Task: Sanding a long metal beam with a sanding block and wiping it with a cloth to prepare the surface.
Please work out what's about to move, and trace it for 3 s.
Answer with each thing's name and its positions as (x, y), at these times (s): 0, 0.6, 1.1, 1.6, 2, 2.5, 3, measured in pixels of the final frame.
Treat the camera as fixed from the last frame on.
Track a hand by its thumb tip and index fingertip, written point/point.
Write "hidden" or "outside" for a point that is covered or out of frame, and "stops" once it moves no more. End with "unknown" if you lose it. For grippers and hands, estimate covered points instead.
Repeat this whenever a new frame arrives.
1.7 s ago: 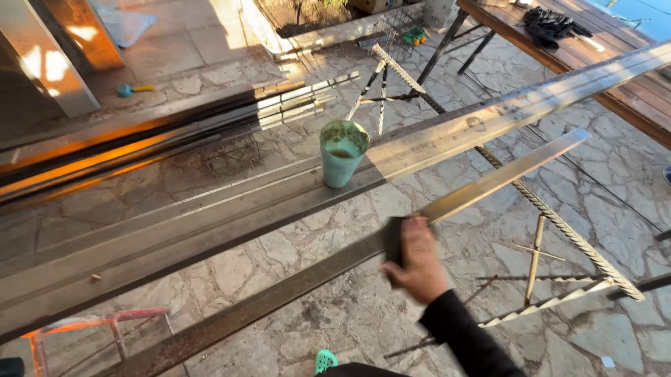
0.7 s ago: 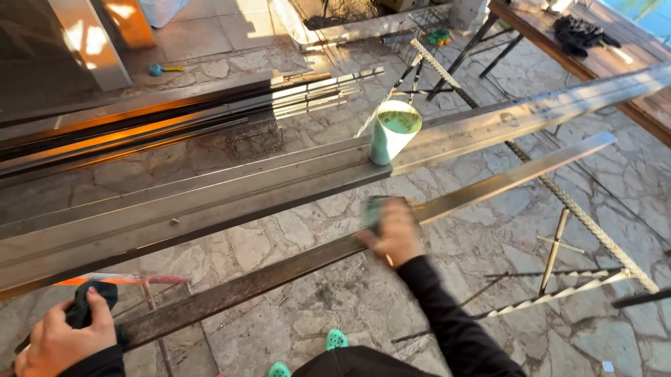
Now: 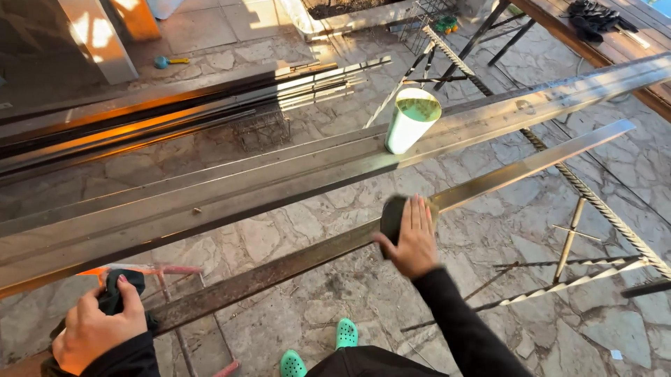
black sandpaper sheet: (402, 223) (318, 276) (357, 243) (365, 221) (370, 222) (288, 278) (319, 271)
right hand: (366, 242)/(398, 205) (300, 312)/(326, 240) (326, 276)/(351, 226) (323, 247)/(354, 208) (334, 244)/(368, 206) (269, 303)/(297, 239) (293, 306)/(323, 243)

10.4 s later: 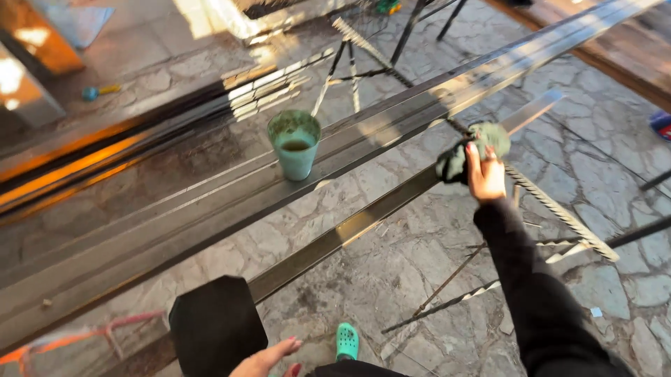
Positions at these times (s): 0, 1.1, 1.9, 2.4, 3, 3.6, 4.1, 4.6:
dark green cloth: (472, 155) (402, 204) (426, 171) (294, 254) (258, 269) (385, 260) (463, 174) (386, 212)
left hand: (296, 362)/(293, 329) outside/(239, 355) outside/(240, 361) outside outside/(183, 365) outside/(181, 346) (210, 363)/(203, 339) (206, 371)/(196, 350)
right hand: (470, 149)/(471, 145) (447, 177)/(451, 195) (420, 166)/(431, 156) (283, 266)/(301, 235) (244, 294)/(260, 255) (439, 215)/(432, 244) (492, 125)/(490, 139) (386, 195)/(391, 184)

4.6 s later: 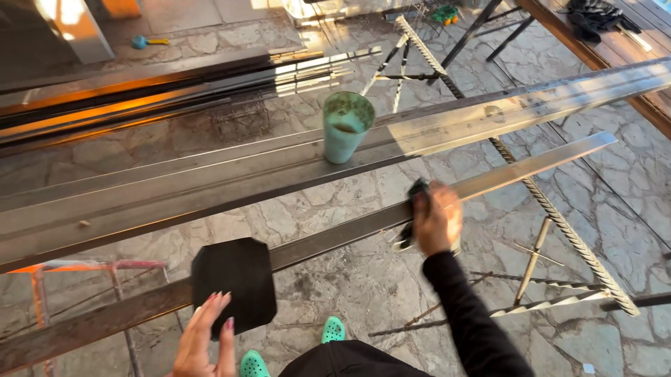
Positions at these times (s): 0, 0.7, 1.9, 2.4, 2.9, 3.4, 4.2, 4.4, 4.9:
black sandpaper sheet: (234, 286) (234, 286) (229, 287) (300, 230) (373, 87) (377, 103) (359, 96) (320, 111) (225, 295)
dark green cloth: (415, 215) (348, 277) outside outside outside outside outside outside outside
left hand: (227, 321)/(221, 299) outside outside outside outside outside outside outside outside
right hand: (420, 198)/(427, 188) (382, 245)/(382, 242) (243, 326)/(233, 315) (332, 234)/(334, 186) (405, 103)/(391, 60) (390, 80)/(395, 79) (364, 65)/(350, 56) (336, 101)/(313, 92) (228, 357)/(216, 307)

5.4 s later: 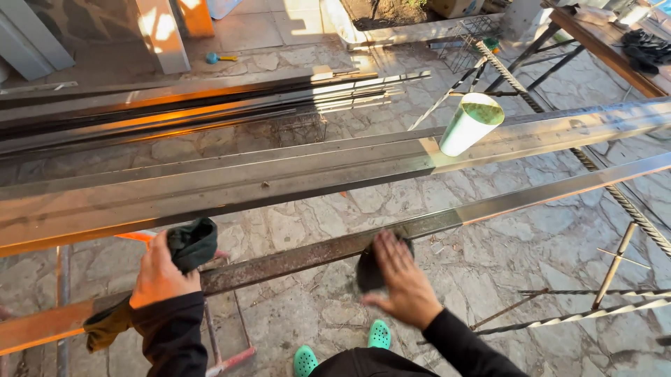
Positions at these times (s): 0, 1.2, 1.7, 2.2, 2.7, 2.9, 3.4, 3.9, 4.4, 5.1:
black sandpaper sheet: (382, 262) (390, 243) (407, 220) (374, 235) (397, 253) (403, 228) (355, 240) (323, 277) (353, 259) (334, 270)
dark green cloth: (189, 249) (167, 245) (166, 248) (162, 249) (163, 247) (161, 246) (171, 246) (180, 247) stops
left hand: (189, 267)/(168, 232) (164, 271)/(141, 235) (164, 269)/(141, 235) (159, 267)/(138, 236) (158, 264)/(139, 237) (159, 265)/(140, 243) (165, 267)/(141, 240) (173, 263)/(156, 235) (197, 263)/(159, 234) (180, 268)/(155, 238)
right hand: (355, 294)/(375, 233) (360, 269)/(392, 217) (367, 244)/(398, 198) (350, 269)/(372, 213) (366, 287)/(393, 225) (362, 251)/(393, 200) (326, 275)/(354, 215) (291, 304)/(327, 239) (317, 282)/(355, 230) (307, 295)/(336, 237)

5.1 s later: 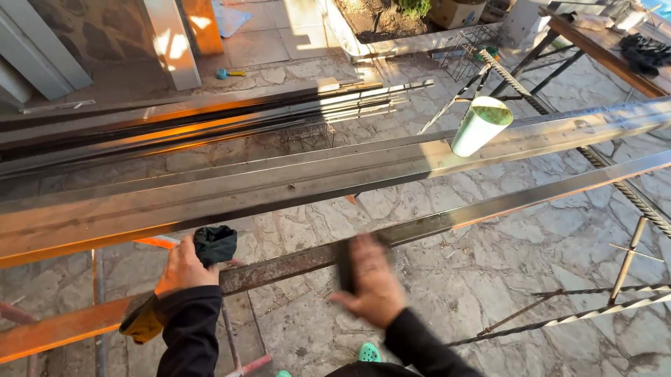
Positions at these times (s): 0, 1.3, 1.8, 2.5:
black sandpaper sheet: (359, 265) (394, 241) (368, 233) (408, 234)
right hand: (334, 289)/(359, 234) (351, 261)/(385, 219) (330, 253)/(362, 211) (364, 249)/(392, 210)

